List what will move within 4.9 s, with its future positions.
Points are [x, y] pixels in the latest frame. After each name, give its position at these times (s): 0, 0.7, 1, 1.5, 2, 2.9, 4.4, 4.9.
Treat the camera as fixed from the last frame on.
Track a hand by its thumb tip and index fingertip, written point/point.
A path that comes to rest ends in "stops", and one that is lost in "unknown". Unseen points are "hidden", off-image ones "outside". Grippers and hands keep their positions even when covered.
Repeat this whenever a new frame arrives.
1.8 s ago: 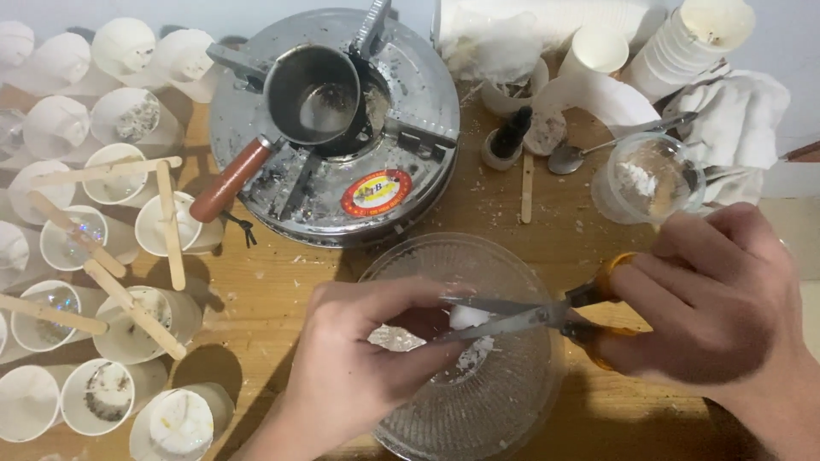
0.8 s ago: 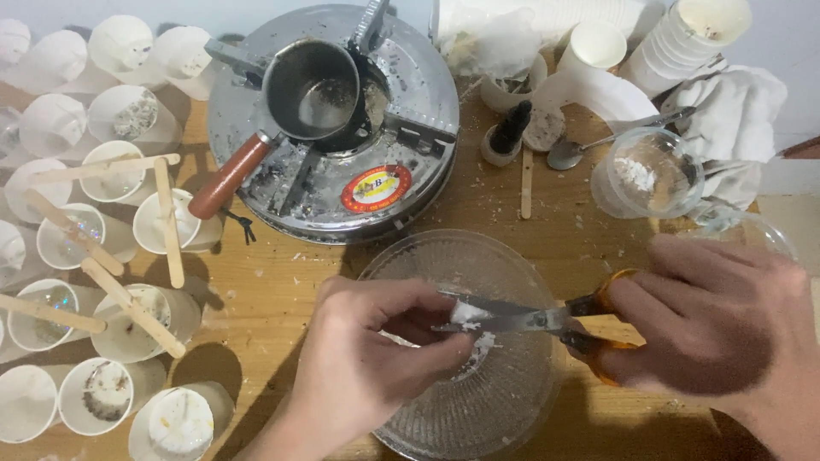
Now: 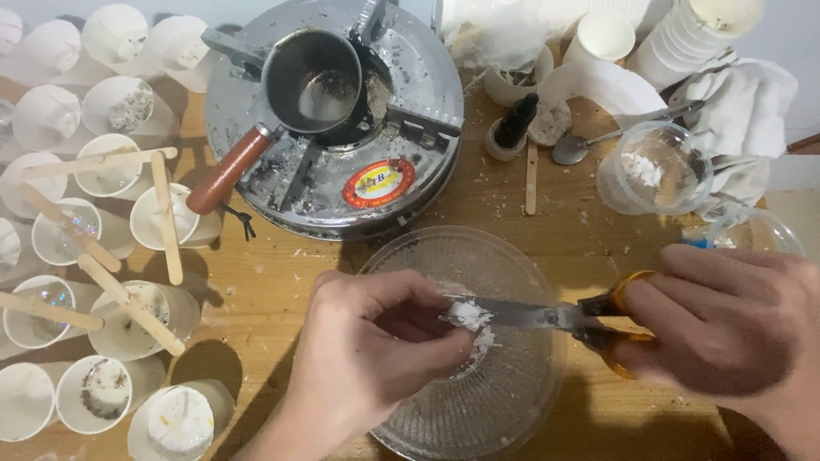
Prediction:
orange-handled scissors: [571, 316] [575, 316] [580, 319] [613, 336] [590, 362] [689, 370] hidden [572, 247]
white wax chunk: [466, 315] [458, 308] [459, 314] [441, 325] hidden hidden hidden hidden
left hand: [472, 340]/[450, 331] [468, 335]/[450, 318] [455, 331]/[451, 308] [449, 372]/[442, 350] [526, 364]/[554, 342] [467, 367]/[496, 321] [234, 359]/[422, 285] [430, 437]/[495, 298]
right hand: [594, 304]/[666, 324] [597, 298]/[674, 327] [598, 299]/[673, 317] [638, 341]/[693, 341] [626, 407]/[698, 384] [694, 429]/[780, 408] [485, 425]/[499, 243] outside/[625, 295]

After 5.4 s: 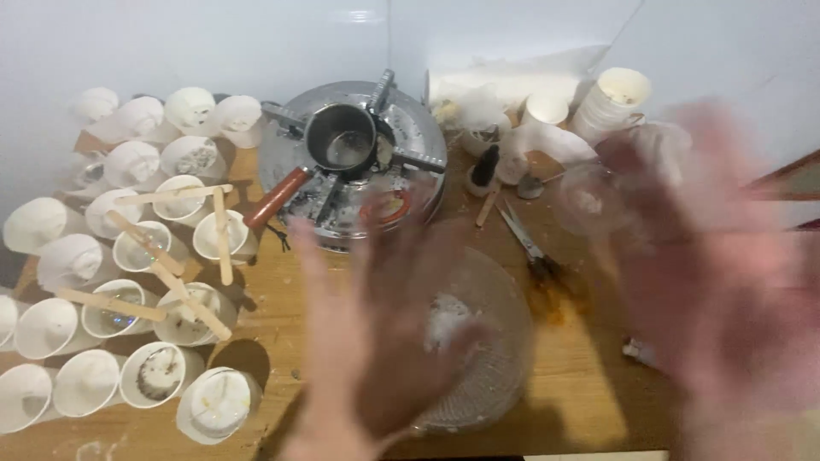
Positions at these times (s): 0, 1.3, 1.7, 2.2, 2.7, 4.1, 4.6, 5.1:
small metal pot with wooden handle: [341, 138] [324, 96] [341, 204] [321, 332] [301, 342] [342, 298] [366, 301] [379, 314]
metal spoon: [559, 175] [600, 136] [602, 184] [465, 311] [467, 307] [502, 303] [513, 302] [533, 307]
clear ribbed plastic bowl with wax shavings: [448, 336] [448, 336] [448, 336] [448, 336] [448, 336] [482, 325] [500, 324] [519, 327]
left hand: [496, 315]/[464, 226] [285, 147]/[265, 160] [293, 282]/[270, 265] [295, 412]/[277, 397] [307, 422]/[295, 402] [348, 378]/[305, 357] [351, 373]/[332, 361] [312, 371]/[321, 353]
right hand: [814, 204]/[675, 133] [662, 121]/[663, 130] [673, 218]/[681, 214] [528, 305]/[536, 305] [527, 290]/[529, 295] [570, 294]/[583, 310] [583, 297]/[594, 306] [604, 306]/[620, 309]

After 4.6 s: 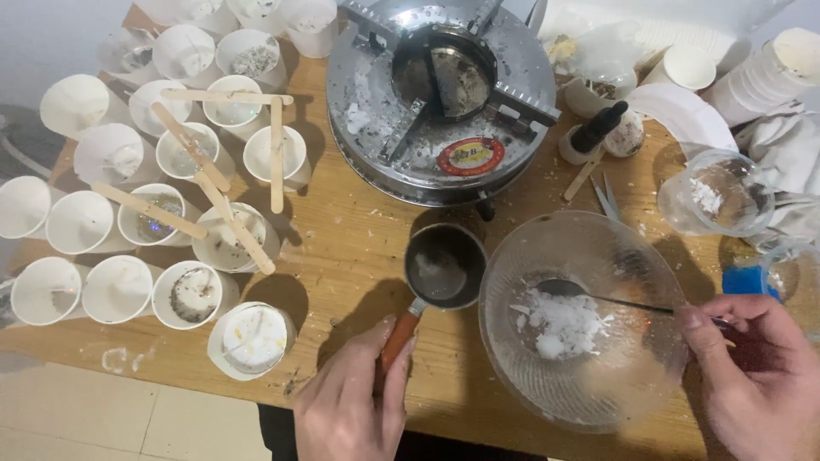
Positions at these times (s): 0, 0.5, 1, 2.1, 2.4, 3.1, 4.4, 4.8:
small metal pot with wooden handle: [445, 266] [458, 284] [461, 303] [446, 315] [447, 314] [439, 312] [461, 295] [463, 293]
metal spoon: [607, 300] [624, 308] [630, 320] [623, 326] [624, 324] [624, 322] [643, 330] [643, 329]
clear ribbed plastic bowl with wax shavings: [582, 320] [601, 327] [605, 339] [604, 346] [606, 346] [605, 345] [619, 354] [616, 351]
left hand: [410, 342]/[391, 325] [367, 332]/[380, 314] [380, 260]/[386, 248] [465, 210]/[514, 222] [442, 221]/[504, 231] [439, 212]/[486, 229] [408, 209]/[478, 198] [428, 330]/[424, 365]
right hand: [691, 310]/[703, 324] [709, 324]/[730, 333] [709, 339]/[716, 347] [702, 344]/[713, 358] [702, 344]/[713, 353] [704, 345]/[715, 357] [725, 358]/[741, 374] [726, 359]/[745, 380]

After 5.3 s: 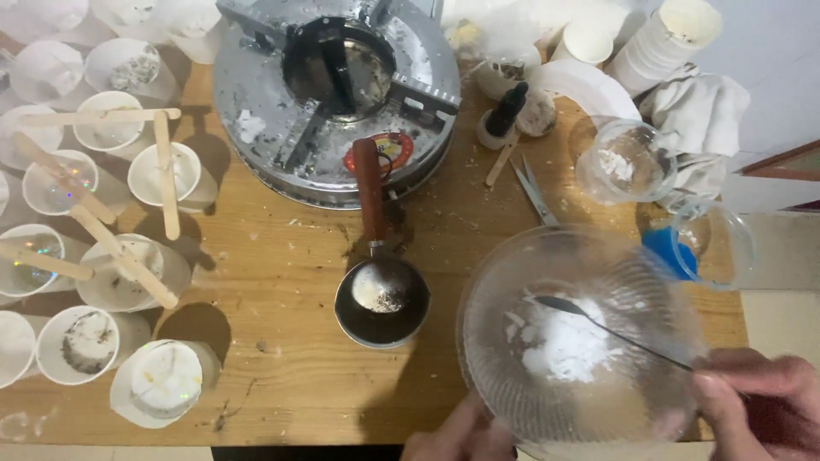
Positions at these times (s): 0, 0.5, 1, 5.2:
small metal pot with wooden handle: [382, 301] [382, 301] hidden [282, 311]
metal spoon: [611, 332] [589, 303] [498, 306] hidden
clear ribbed plastic bowl with wax shavings: [579, 343] [561, 307] [327, 320] hidden
left hand: [517, 415]/[495, 373] outside/[426, 330] [83, 415]/[160, 266] unknown
right hand: [681, 349]/[693, 368] [703, 359]/[718, 391] [602, 366]/[585, 351] [387, 392]/[359, 329]

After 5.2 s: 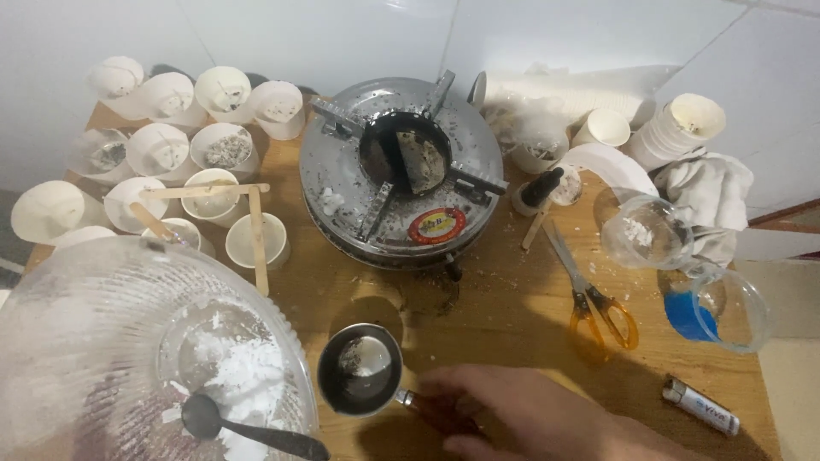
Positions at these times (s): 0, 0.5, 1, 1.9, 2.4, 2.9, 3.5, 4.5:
small metal pot with wooden handle: [360, 370] [379, 382] [379, 382] [379, 382] [373, 407] [456, 222] [473, 229] [462, 224]
metal spoon: hidden hidden [246, 435] [238, 429] [239, 417] [241, 389] [367, 260] [372, 255]
clear ribbed plastic bowl with wax shavings: hidden hidden [157, 379] [155, 372] [160, 344] [171, 281] [343, 170] [343, 160]
round metal portable stove: [401, 172] [401, 172] [406, 175] [444, 236] stops
right hand: [451, 447]/[421, 386] [515, 209]/[522, 194] [504, 188]/[514, 184] [552, 300]/[559, 294] [453, 456]/[483, 451] [517, 295]/[552, 300] [507, 312]/[562, 288] [485, 337]/[535, 365]

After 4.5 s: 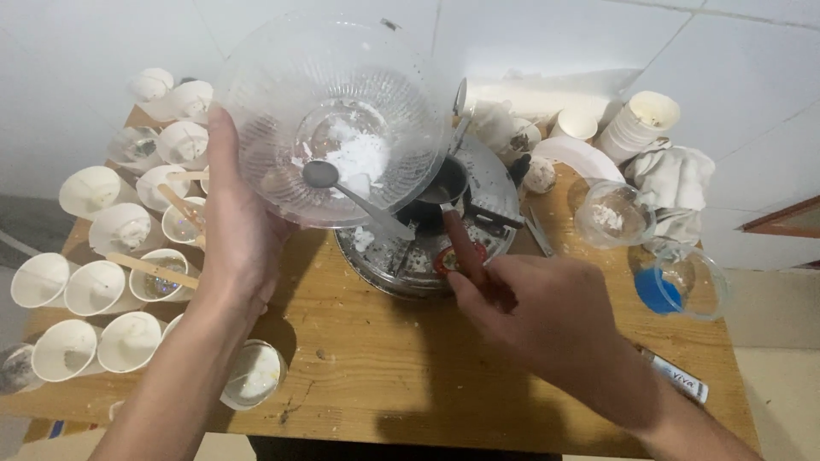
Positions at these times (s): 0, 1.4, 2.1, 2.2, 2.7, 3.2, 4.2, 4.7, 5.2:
small metal pot with wooden handle: [436, 187] [436, 186] [430, 170] [430, 170] [430, 170] [420, 168] [440, 168] stops
metal spoon: [356, 200] [355, 173] [371, 135] [375, 136] [413, 137] [348, 124] [388, 140] [440, 112] [470, 121]
clear ribbed plastic bowl with wax shavings: [333, 122] [336, 89] [360, 51] [367, 54] [403, 54] [317, 45] [370, 55] [405, 28] [434, 50]
left hand: [210, 111]/[292, 89] [222, 58]/[290, 47] outside/[314, 32] outside/[300, 44] [298, 33]/[309, 42] [197, 12]/[202, 40] [256, 43]/[309, 45] [313, 36]/[322, 2] [346, 69]/[344, 23]
right hand: [456, 284]/[501, 308] [363, 300]/[415, 325] [363, 299]/[420, 328] [392, 301]/[443, 329] [512, 156]/[477, 208] [346, 272]/[335, 260] [455, 261]/[468, 252] [496, 152]/[497, 158] [516, 152]/[520, 146]

